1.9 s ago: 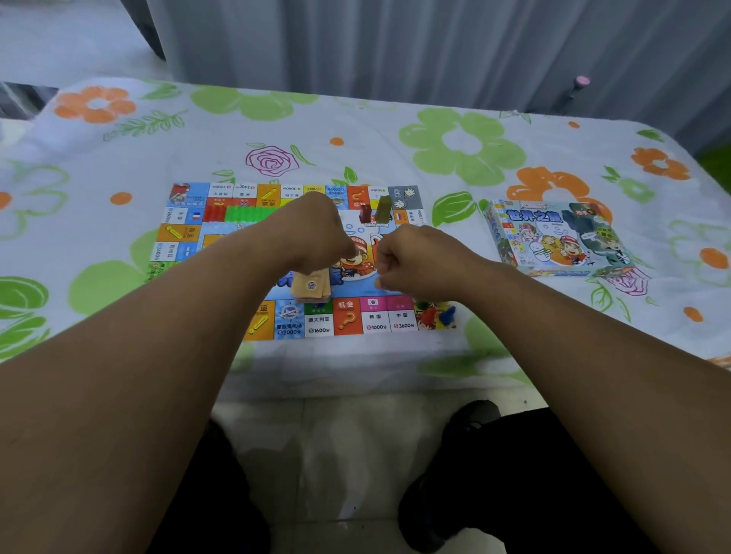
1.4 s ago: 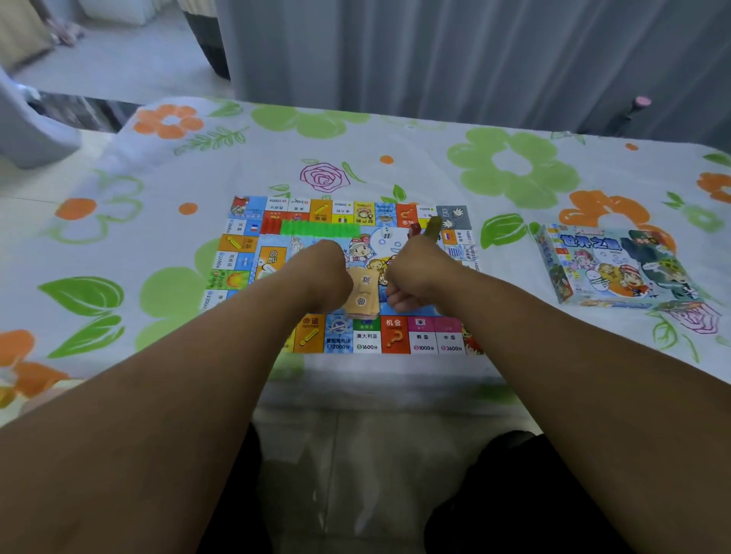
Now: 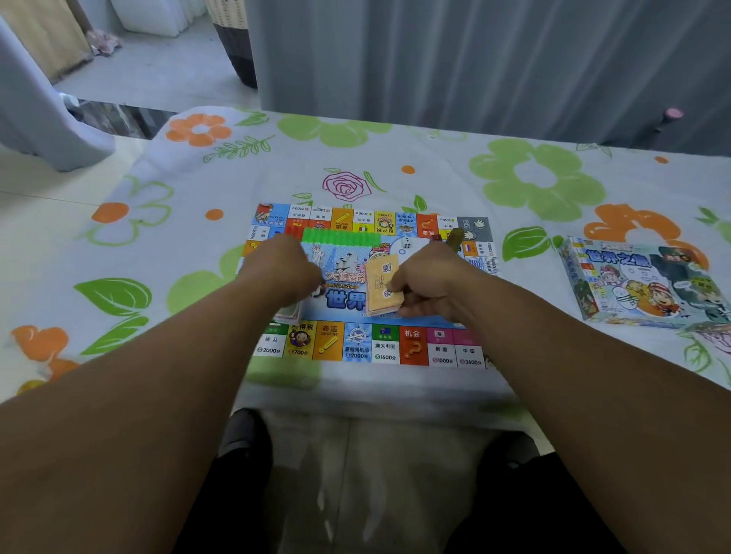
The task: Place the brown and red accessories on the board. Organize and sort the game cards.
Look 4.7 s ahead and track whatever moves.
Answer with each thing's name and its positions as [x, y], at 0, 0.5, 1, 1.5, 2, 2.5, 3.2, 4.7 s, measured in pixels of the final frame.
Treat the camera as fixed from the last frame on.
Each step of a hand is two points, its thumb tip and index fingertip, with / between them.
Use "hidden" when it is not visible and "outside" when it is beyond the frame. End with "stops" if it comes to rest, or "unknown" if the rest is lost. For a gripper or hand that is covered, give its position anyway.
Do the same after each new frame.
mixed stack of game cards: [383, 284] [375, 297] [373, 301] [373, 301] [372, 302] [351, 265] [320, 261] [323, 256]
orange game card: hidden hidden hidden hidden hidden hidden [333, 265] [346, 286]
left hand: [312, 277]/[303, 269] [311, 305]/[306, 271] [302, 297]/[297, 278] [270, 293]/[264, 279] [275, 291]/[255, 267] [351, 260]/[352, 262] [332, 272]/[337, 262] [335, 262]/[333, 260]
right hand: [393, 287]/[396, 281] [380, 298]/[387, 293] [379, 303]/[385, 297] [380, 303]/[386, 297] [379, 304]/[385, 297] [356, 271]/[355, 261] [340, 265]/[348, 267] [340, 263]/[347, 273]

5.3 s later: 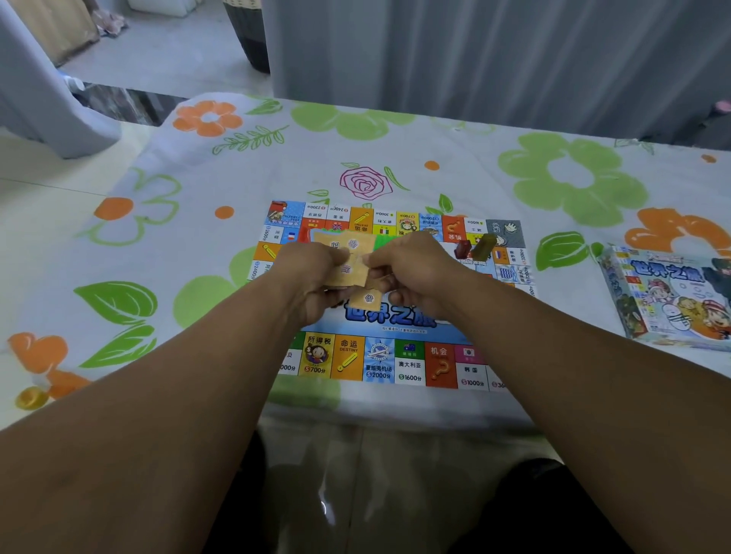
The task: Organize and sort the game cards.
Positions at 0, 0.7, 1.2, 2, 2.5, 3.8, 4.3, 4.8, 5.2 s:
mixed stack of game cards: [331, 256] [329, 263] [327, 248] [323, 260] [352, 250] [344, 251] [317, 260] [327, 261] [350, 253]
orange game card: [352, 259] [366, 288] [365, 298] hidden hidden hidden hidden hidden hidden
orange game card: hidden [331, 264] [352, 260] [367, 287] [369, 304] [369, 304] hidden hidden hidden
light blue game card: hidden hidden hidden [326, 260] [375, 260] hidden hidden hidden hidden
orange game card: hidden hidden hidden hidden hidden [367, 264] [368, 281] [366, 288] [368, 303]
light blue game card: hidden hidden hidden hidden hidden hidden [319, 261] [329, 262] [370, 264]
left hand: [346, 260]/[346, 255] [325, 265]/[337, 256] [355, 260]/[346, 254] [324, 261]/[331, 253] [381, 269]/[375, 265] [366, 275]/[367, 264] [327, 260]/[335, 257] [327, 264]/[338, 250] [374, 270]/[370, 264]
right hand: [366, 262]/[368, 271] [382, 281]/[394, 289] [359, 263]/[367, 273] [376, 283]/[393, 294] [389, 263]/[396, 270] [378, 256]/[385, 271] [379, 279]/[387, 289] [378, 274]/[395, 283] [383, 261]/[390, 272]

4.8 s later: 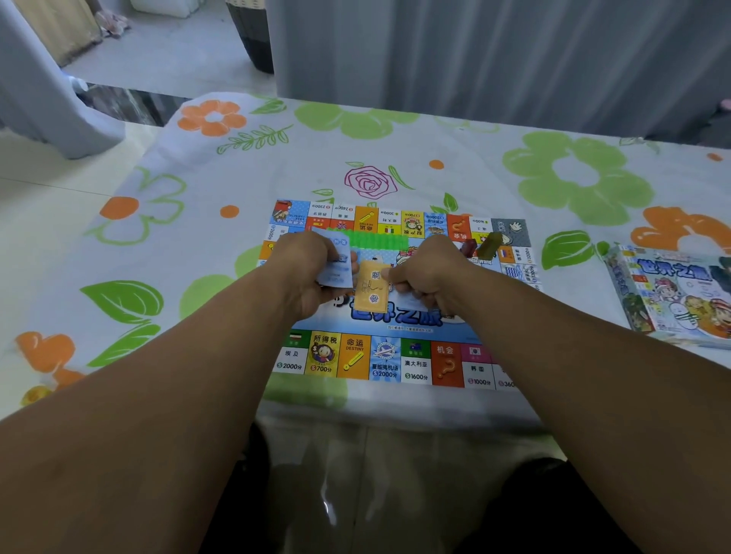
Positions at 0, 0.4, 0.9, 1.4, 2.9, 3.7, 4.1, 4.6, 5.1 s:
mixed stack of game cards: [332, 259] [355, 252] [362, 260] [369, 261] [370, 254] [381, 266] [398, 255] [409, 267] [413, 269]
orange game card: [371, 287] [380, 299] stops
light blue game card: [335, 260] [375, 262] [414, 281] [414, 287] hidden hidden hidden hidden hidden
light blue game card: hidden hidden hidden hidden [392, 268] [415, 288] hidden hidden hidden
red game card: hidden hidden hidden hidden [369, 247] [382, 267] [419, 266] [457, 295] [458, 295]
left hand: [333, 262]/[343, 249] [379, 269]/[375, 262] [373, 262]/[383, 265] [379, 269]/[389, 265] [399, 275]/[394, 271] [385, 272]/[379, 263] [420, 272]/[415, 268] [419, 267]/[422, 269] [419, 274]/[421, 265]
right hand: [384, 273]/[400, 281] [389, 260]/[396, 270] [429, 277]/[436, 286] [424, 271]/[435, 276] [405, 267]/[411, 273] [424, 269]/[434, 280] [435, 273]/[440, 284] [470, 295]/[482, 307] [467, 276]/[484, 284]

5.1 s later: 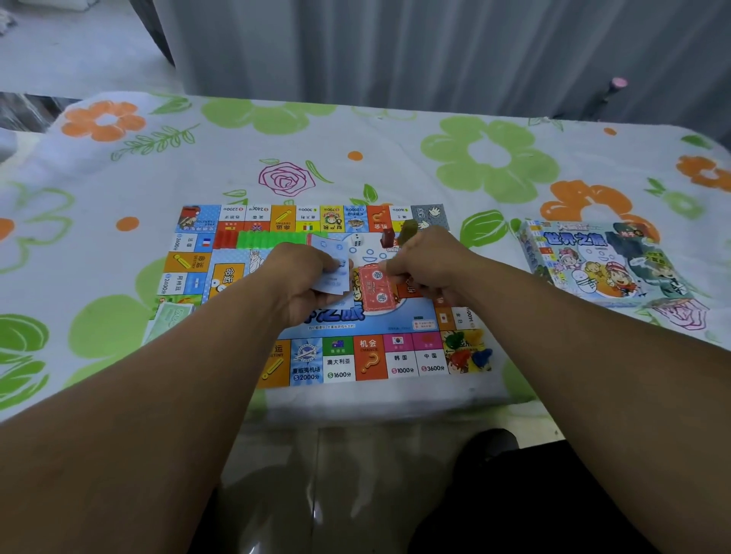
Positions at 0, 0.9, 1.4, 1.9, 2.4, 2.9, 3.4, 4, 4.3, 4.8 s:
mixed stack of game cards: [330, 265] [266, 263] [285, 261] [279, 264] [278, 264] [280, 257] [275, 263] [276, 253] [280, 261] [282, 262]
light blue game card: [331, 266] [328, 284] [329, 296] [329, 296] hidden hidden hidden hidden hidden hidden
light blue game card: hidden [266, 264] [293, 264] [329, 265] [332, 280] [329, 296] hidden hidden hidden hidden
light blue game card: hidden hidden hidden [280, 265] [278, 264] [297, 261] [328, 276] [330, 296] [330, 296] hidden
light blue game card: hidden hidden hidden hidden hidden hidden [276, 263] [296, 261] [316, 258] [329, 282]
left hand: [336, 270]/[339, 260] [280, 264]/[288, 264] [302, 267]/[301, 262] [297, 269]/[301, 268] [274, 264]/[285, 249] [301, 266]/[300, 262] [280, 258]/[287, 253] [300, 266]/[303, 259] [296, 259]/[295, 257] [284, 264]/[294, 256]
right hand: [384, 266]/[399, 273] [342, 273]/[356, 280] [326, 257]/[334, 264] [342, 260]/[349, 271] [344, 269]/[358, 279] [314, 252]/[324, 261] [340, 273]/[351, 283] [316, 254]/[326, 263] [325, 255]/[333, 265] [343, 275]/[357, 280]

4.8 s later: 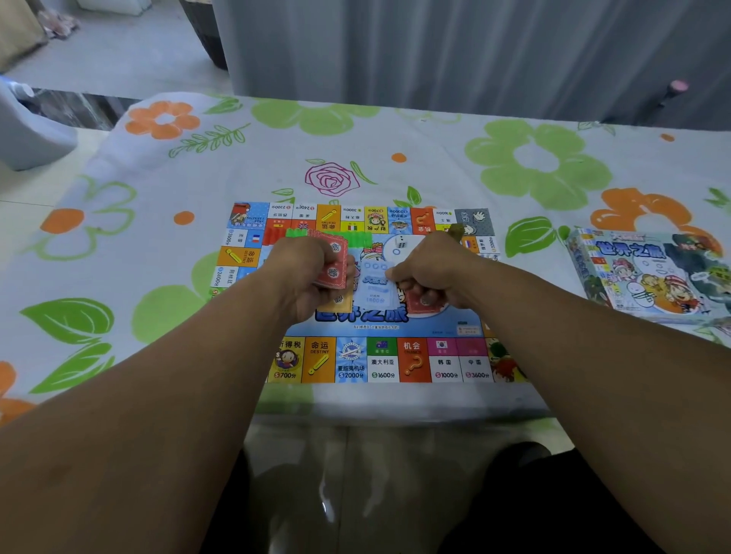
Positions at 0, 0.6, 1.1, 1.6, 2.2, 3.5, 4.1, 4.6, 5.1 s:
mixed stack of game cards: [330, 260] [350, 258] [359, 261] [369, 261] [363, 264] [326, 266] [307, 254] [289, 269] [302, 261]
red game card: [331, 262] [382, 256] [419, 286] [420, 295] hidden hidden hidden hidden hidden
red game card: hidden [352, 258] [361, 261] [384, 264] [418, 286] [417, 306] stops
light blue game card: hidden hidden hidden hidden [364, 265] [376, 284] hidden hidden hidden
orange game card: hidden hidden hidden hidden hidden [327, 267] [330, 262] [334, 286] [334, 295]
red game card: hidden hidden hidden hidden hidden hidden [305, 245] [291, 270] [307, 261]
left hand: [333, 263]/[341, 255] [367, 262]/[367, 260] [364, 261]/[373, 257] [389, 271]/[385, 261] [362, 266]/[379, 260] [320, 271]/[327, 257] [326, 267]/[324, 260] [296, 260]/[296, 253] [311, 266]/[302, 252]
right hand: [388, 276]/[402, 281] [393, 261]/[400, 263] [428, 285]/[438, 290] [402, 255]/[409, 268] [428, 283]/[434, 291] [393, 278]/[407, 284] [341, 263]/[349, 272] [343, 283]/[358, 291] [328, 255]/[336, 266]

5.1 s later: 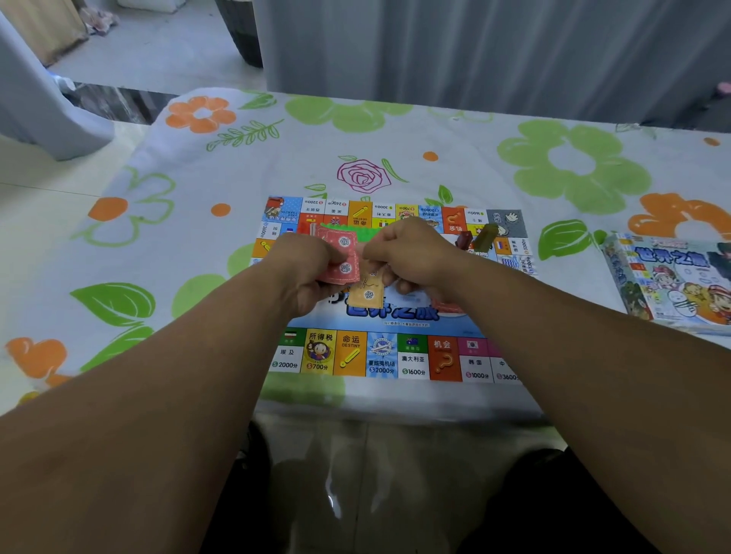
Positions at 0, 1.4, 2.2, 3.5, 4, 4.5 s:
mixed stack of game cards: [336, 256] [402, 259] [400, 260] [402, 260] [401, 254] [396, 259]
red game card: [340, 256] [452, 289] hidden hidden hidden hidden
red game card: hidden [404, 260] [457, 285] hidden hidden hidden
red game card: hidden hidden [403, 260] [455, 281] [457, 288] hidden
red game card: hidden hidden hidden [403, 261] [416, 261] [445, 272]
left hand: [344, 261]/[335, 247] [401, 262]/[410, 256] [407, 255]/[417, 258] [400, 262]/[414, 256] [417, 265]/[419, 259] [397, 256]/[410, 253]
right hand: [362, 250]/[369, 261] [465, 280]/[482, 283] [458, 279]/[476, 285] [462, 277]/[474, 292] [442, 249]/[454, 267] [457, 272]/[464, 279]

